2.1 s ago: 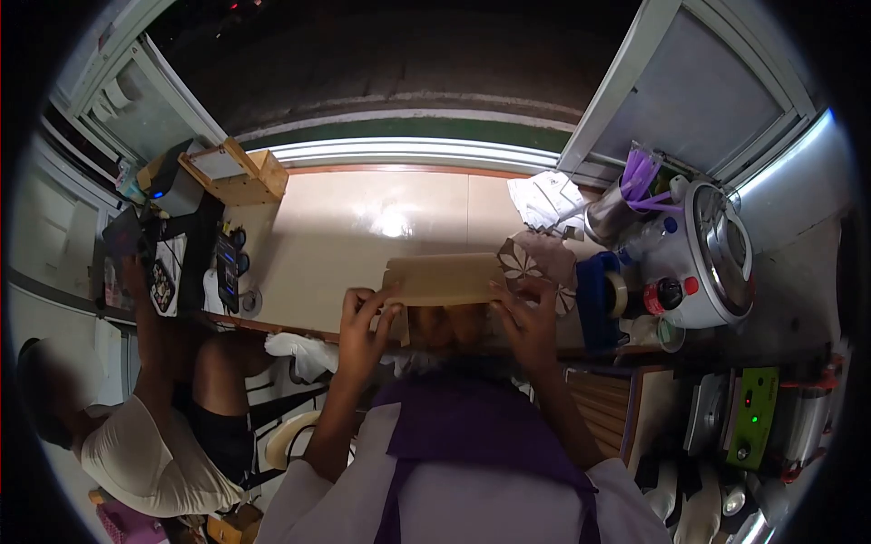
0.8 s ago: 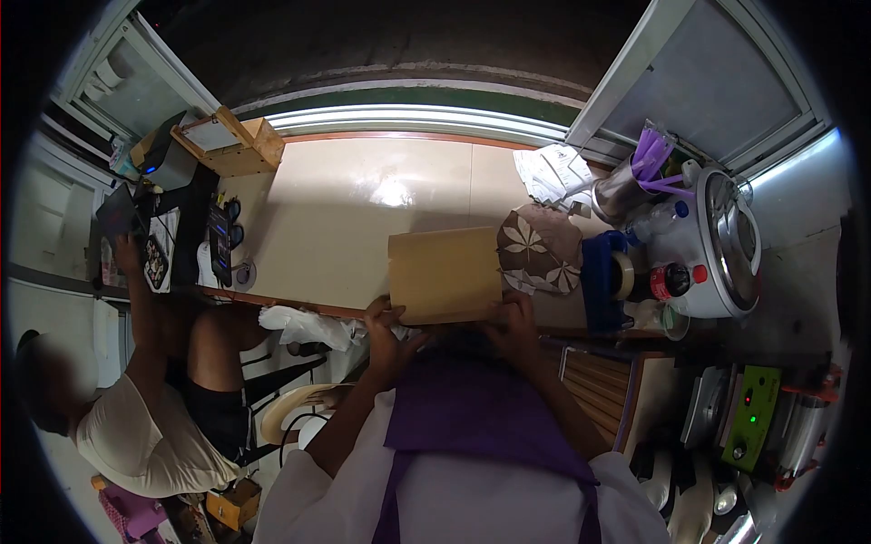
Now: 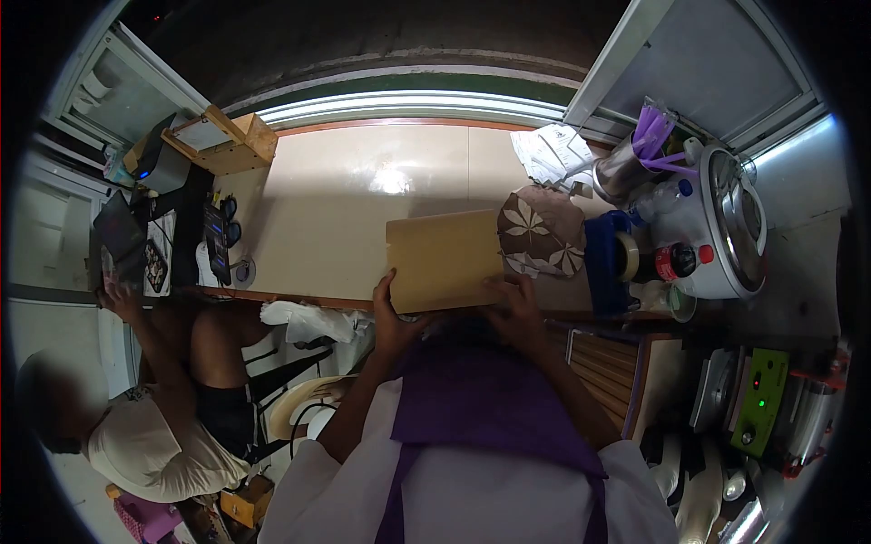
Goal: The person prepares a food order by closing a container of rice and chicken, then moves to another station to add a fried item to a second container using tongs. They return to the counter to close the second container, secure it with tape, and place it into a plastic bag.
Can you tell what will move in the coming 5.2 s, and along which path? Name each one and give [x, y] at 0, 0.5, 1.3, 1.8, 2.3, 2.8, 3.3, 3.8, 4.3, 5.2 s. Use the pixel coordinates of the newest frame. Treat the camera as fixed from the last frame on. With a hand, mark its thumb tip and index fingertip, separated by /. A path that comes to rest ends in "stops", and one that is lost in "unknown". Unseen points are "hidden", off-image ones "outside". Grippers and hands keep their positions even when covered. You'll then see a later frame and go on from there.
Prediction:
brown cardboard takeout box with chicken: [444, 262] [443, 261] [444, 264] [445, 266] [445, 264] [445, 264] [446, 261] [449, 258] [450, 255] [463, 255]
left hand: [438, 315]/[389, 272] [439, 308]/[386, 268] [399, 317]/[401, 304] [399, 318]/[402, 311] [420, 326]/[403, 305] [430, 316]/[400, 301] [425, 317]/[420, 294] [432, 312]/[463, 289] [443, 313]/[468, 289] [441, 312]/[462, 277]
right hand: [481, 310]/[489, 281] [483, 310]/[487, 281] [504, 305]/[499, 289] [503, 312]/[498, 297] [476, 313]/[496, 293] [473, 310]/[493, 293] [476, 314]/[491, 296] [480, 315]/[479, 302] [484, 317]/[476, 301] [497, 305]/[500, 294]

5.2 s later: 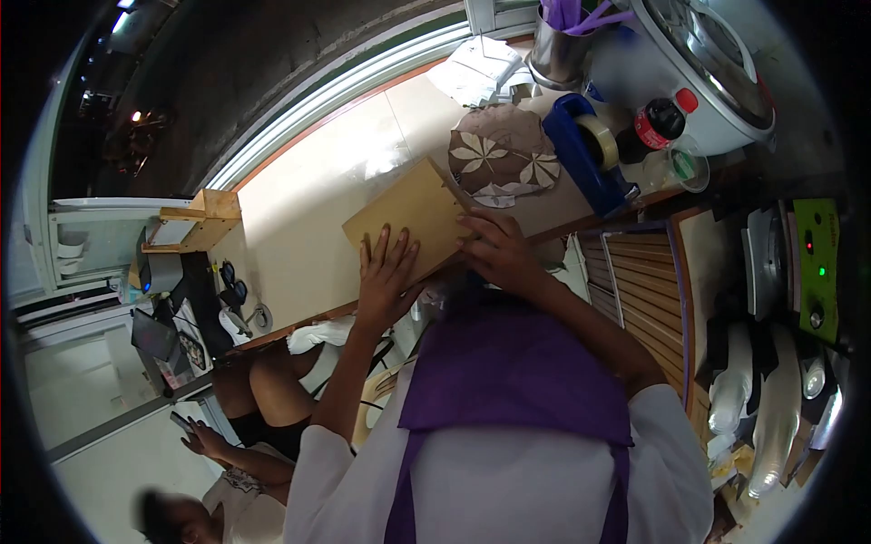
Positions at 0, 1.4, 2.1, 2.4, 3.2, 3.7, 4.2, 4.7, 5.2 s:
brown cardboard takeout box with chicken: [411, 222] [406, 224] [398, 231] [402, 238] [410, 234] [401, 236] [403, 228] [411, 223] [416, 221]
left hand: [421, 283]/[420, 244] [427, 294]/[420, 257] [390, 296]/[365, 274] [409, 295]/[377, 275] [423, 283]/[411, 238] [425, 278]/[415, 240] [421, 282]/[420, 243] [417, 280]/[436, 255] [424, 278]/[440, 256]
right hand: [469, 255]/[462, 244] [469, 232]/[471, 216] [468, 238]/[459, 227] [470, 241]/[459, 231] [389, 219]/[374, 193] [439, 275]/[381, 217] [443, 271]/[398, 225] [544, 212]/[538, 189] [623, 168]/[623, 179]

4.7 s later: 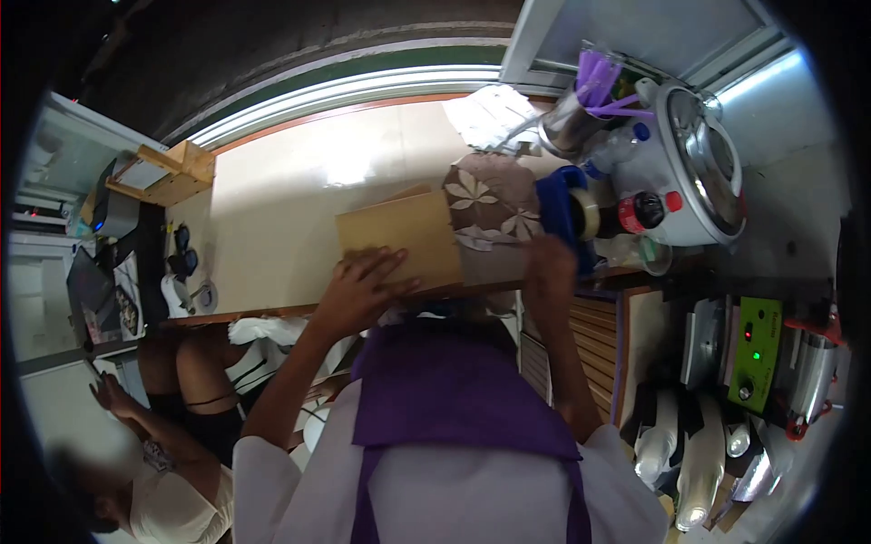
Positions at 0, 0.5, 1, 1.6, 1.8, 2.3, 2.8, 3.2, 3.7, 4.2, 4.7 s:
brown cardboard takeout box with chicken: [400, 245] [414, 246] [414, 243] [394, 251] [396, 248] [410, 254] [417, 265] [427, 274] [416, 267] [416, 280] [341, 266]
strip of clear tape: hidden hidden [597, 268] [591, 301] hidden hidden hidden hidden hidden [386, 279] [328, 283]
left hand: [391, 301]/[417, 282] [398, 300]/[421, 283] [397, 296]/[420, 278] [397, 293]/[420, 275] [396, 298]/[414, 272] [398, 297]/[407, 261] [400, 301]/[418, 276] [397, 289]/[413, 263] [417, 219]/[406, 203] [382, 203]/[390, 214] [345, 209]/[369, 219]
right hand: [526, 266]/[528, 245] [601, 243]/[596, 251] [596, 272]/[592, 281] [590, 299]/[590, 304] [463, 309]/[457, 317] [405, 296]/[409, 307] [409, 300]/[412, 308] [411, 300]/[414, 300] [409, 301]/[424, 302] [430, 314]/[447, 299] [393, 324]/[407, 293]

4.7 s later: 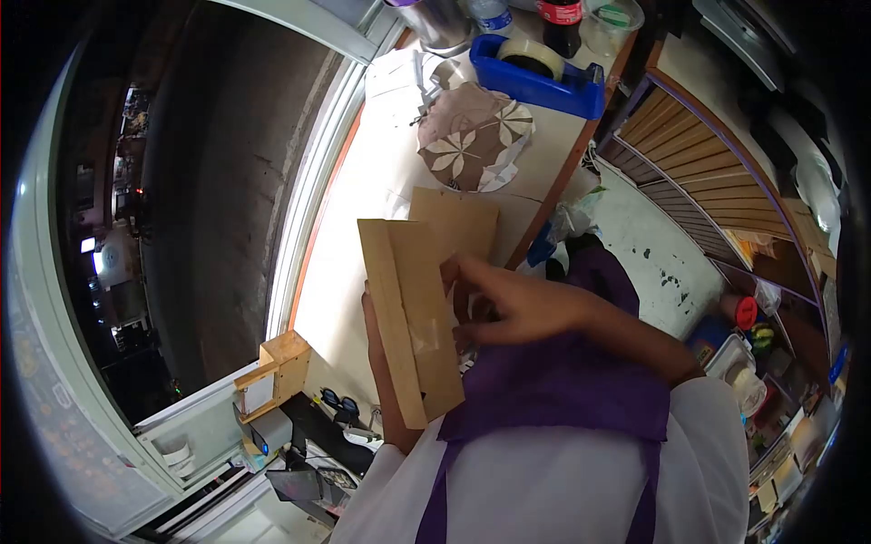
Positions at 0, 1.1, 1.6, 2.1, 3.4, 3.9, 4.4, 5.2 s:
brown cardboard takeout box with chicken: [411, 320] [438, 247] [429, 242] stops
foil-lined cardboard takeout box with fried rice: hidden hidden [841, 250] [841, 250] [841, 250] [841, 250] [838, 267] [832, 292]
fried sausage: hidden hidden hidden [754, 488] [754, 488] [752, 491] [786, 447] [842, 315]
left hand: [375, 279]/[404, 261] [406, 229]/[377, 214] [705, 301]/[709, 268] [823, 335]/[825, 331] unknown
right hand: [454, 342]/[446, 303] [507, 291]/[498, 255] [667, 313]/[657, 300] [819, 328]/[813, 327] unknown

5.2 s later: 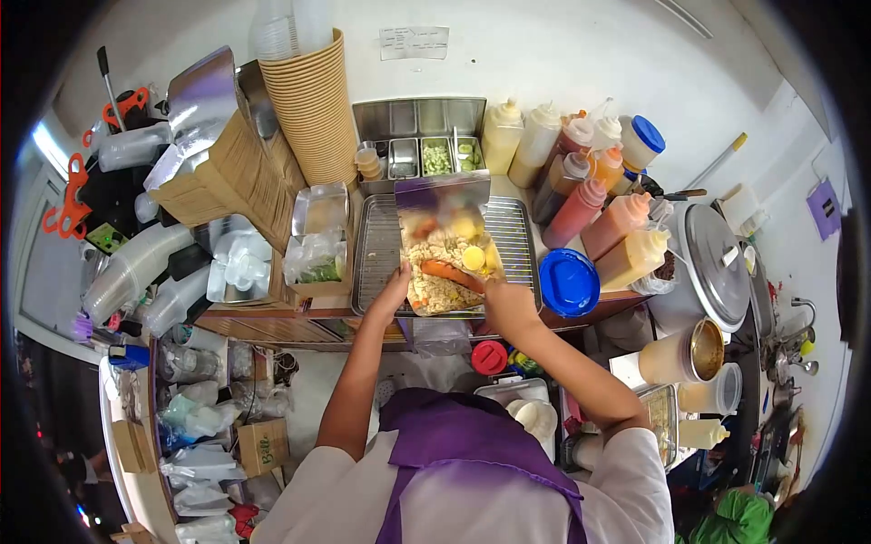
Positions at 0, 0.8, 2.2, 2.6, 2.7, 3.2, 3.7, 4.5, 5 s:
foil-lined cardboard takeout box with fried rice: [450, 268] [428, 263] [301, 417] [238, 469] [229, 483] [271, 543] outside [123, 440] [119, 442]
fried sausage: [450, 273] [436, 273] [303, 425] [243, 473] [236, 487] [280, 538] outside [121, 446] [120, 447]
metal tongs: [479, 280] [654, 420] hidden hidden hidden hidden hidden hidden hidden
white paper order receipt: hidden hidden outside [120, 319] [116, 411] [146, 508] [143, 516] [136, 504] [136, 504]
left hand: [407, 261]/[402, 266] [397, 267]/[400, 266] [288, 475]/[288, 457] [240, 520]/[240, 506] [238, 527]/[236, 514] outside outside [121, 473]/[127, 471] [114, 468]/[121, 472]
right hand: [492, 300]/[492, 293] [629, 433]/[640, 438] outside [106, 329]/[96, 300] [111, 400]/[99, 388] [151, 509]/[147, 508] [160, 520]/[156, 521] [98, 409]/[105, 411] [100, 421]/[106, 417]

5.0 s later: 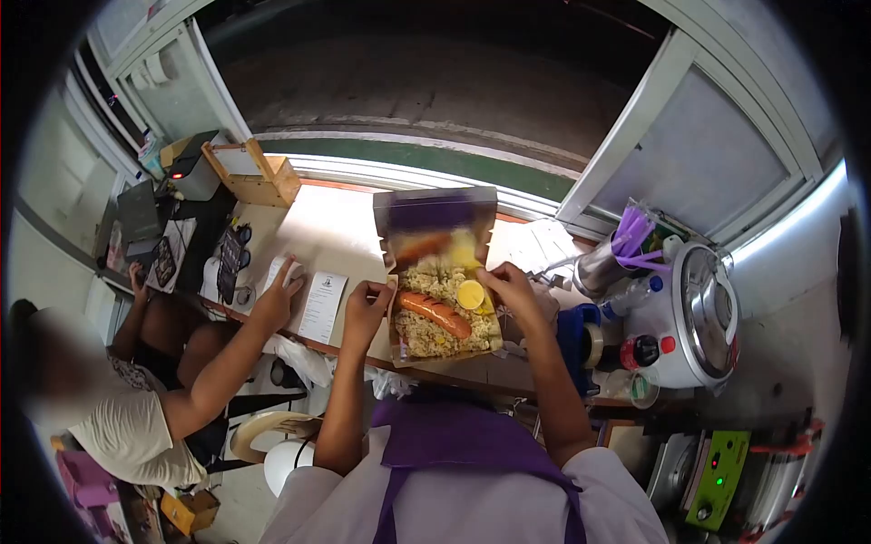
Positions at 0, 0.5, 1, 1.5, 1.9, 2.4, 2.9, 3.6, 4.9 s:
fried sausage: [434, 314] [436, 314] [436, 316] [437, 313] [439, 313] [442, 312] [460, 329] hidden hidden
left hand: [390, 285]/[384, 296] [390, 304]/[387, 316] [397, 324]/[387, 321] [391, 304]/[379, 268] [389, 330]/[402, 318] [406, 304]/[402, 271] [396, 333]/[398, 314] [399, 367]/[400, 361] [411, 372]/[399, 362]
right hand: [482, 271]/[487, 279] [487, 294]/[491, 298] [485, 314]/[493, 310] [493, 292]/[494, 265] [494, 315]/[487, 308] [495, 289]/[492, 264] [501, 322]/[497, 304] [498, 359]/[494, 344] [476, 364]/[493, 351]

